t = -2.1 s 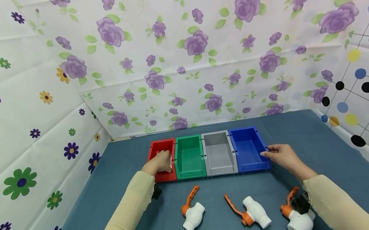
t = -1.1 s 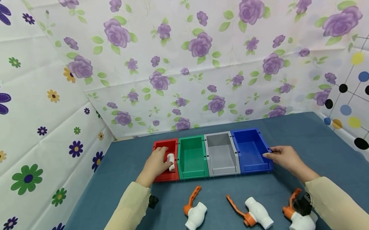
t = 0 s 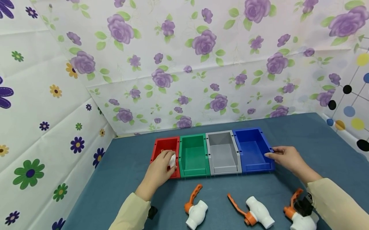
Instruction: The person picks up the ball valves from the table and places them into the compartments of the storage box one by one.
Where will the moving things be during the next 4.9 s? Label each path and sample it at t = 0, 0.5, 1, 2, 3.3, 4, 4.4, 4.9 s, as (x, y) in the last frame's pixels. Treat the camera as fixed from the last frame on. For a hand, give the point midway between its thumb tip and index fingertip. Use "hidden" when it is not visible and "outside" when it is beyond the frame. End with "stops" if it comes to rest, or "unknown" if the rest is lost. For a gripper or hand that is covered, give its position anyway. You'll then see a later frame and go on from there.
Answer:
left hand: (174, 159) (177, 163) (183, 169) (190, 182) (198, 199) (199, 208) (199, 213) (198, 214)

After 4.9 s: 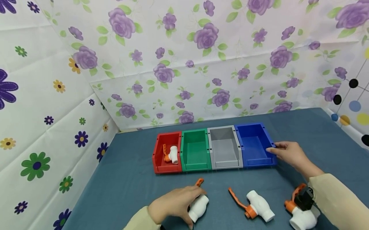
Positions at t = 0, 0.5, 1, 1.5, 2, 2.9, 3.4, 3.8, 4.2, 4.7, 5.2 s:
medium white ball valve with orange handle: (196, 207) (196, 207) (196, 206) (196, 206) (195, 206) (193, 206) (194, 204) (194, 203) (195, 199) (195, 191) (195, 179)
left hand: (199, 208) (199, 207) (198, 206) (199, 206) (198, 205) (196, 205) (196, 203) (196, 201) (197, 198) (197, 190) (197, 178)

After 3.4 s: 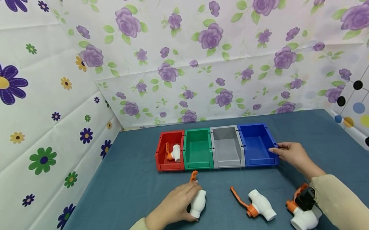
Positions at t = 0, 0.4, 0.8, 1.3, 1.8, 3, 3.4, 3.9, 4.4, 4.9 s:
medium white ball valve with orange handle: (196, 202) (196, 200) (197, 197) (197, 189) (198, 178) (198, 169) (199, 165) (200, 160) (201, 156) (198, 153)
left hand: (198, 200) (198, 199) (199, 196) (199, 188) (200, 176) (200, 168) unknown

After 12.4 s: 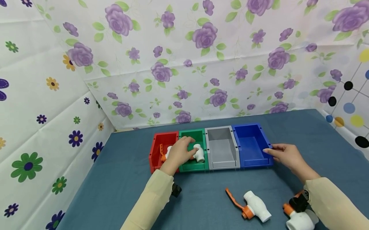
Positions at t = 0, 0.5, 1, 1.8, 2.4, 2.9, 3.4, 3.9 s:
left hand: (194, 144) (190, 143) (185, 140) (176, 138) (169, 138) (161, 139) (152, 139) (149, 142)

